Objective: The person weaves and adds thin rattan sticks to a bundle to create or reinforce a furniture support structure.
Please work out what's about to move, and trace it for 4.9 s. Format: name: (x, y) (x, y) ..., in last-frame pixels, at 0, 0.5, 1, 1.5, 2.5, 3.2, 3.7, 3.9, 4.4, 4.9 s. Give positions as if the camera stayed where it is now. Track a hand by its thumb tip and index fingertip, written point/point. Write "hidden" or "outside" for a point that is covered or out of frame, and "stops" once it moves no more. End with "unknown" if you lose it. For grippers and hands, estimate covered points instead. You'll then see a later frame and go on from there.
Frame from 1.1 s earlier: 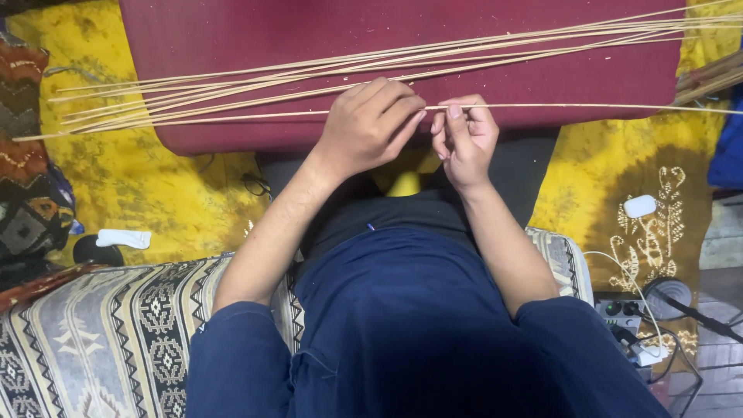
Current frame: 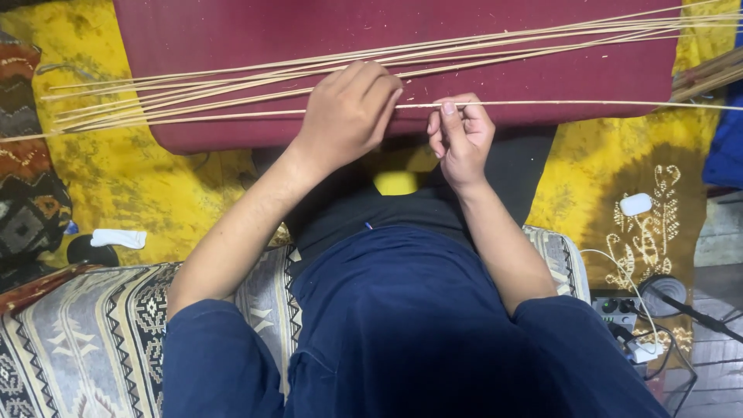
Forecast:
left hand: (396, 85)/(394, 83) (404, 105)/(408, 103) (399, 103)/(405, 102) (392, 117)/(398, 103) (400, 111)/(399, 114) (406, 110)/(404, 107) (390, 111)/(387, 103) (388, 114)/(388, 108) (398, 119)/(395, 106) (398, 112)/(399, 108)

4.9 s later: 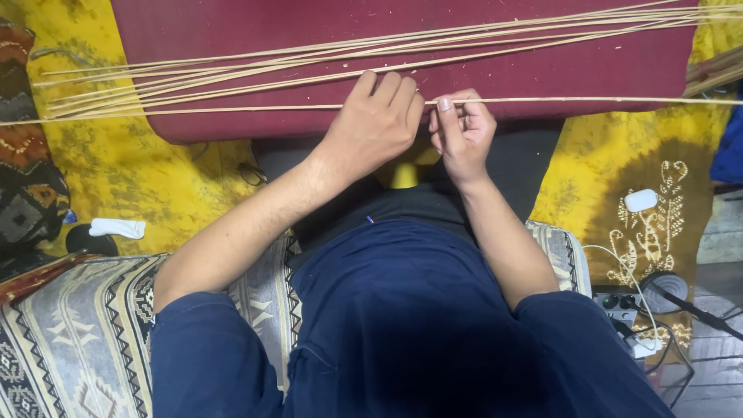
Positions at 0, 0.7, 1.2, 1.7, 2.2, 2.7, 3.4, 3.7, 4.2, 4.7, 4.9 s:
long thin rattan stick: (428, 102) (422, 103) (416, 104) (417, 105) (421, 103) (418, 104) stops
left hand: (404, 103)/(406, 99) (401, 106)/(399, 96) (392, 107)/(388, 93) (395, 107)/(391, 99) (394, 101)/(395, 101) (395, 107)/(394, 92) (387, 100)/(385, 93) (381, 100)/(381, 93) (384, 107)/(381, 96) (376, 108)/(384, 96) (383, 102)/(385, 96)

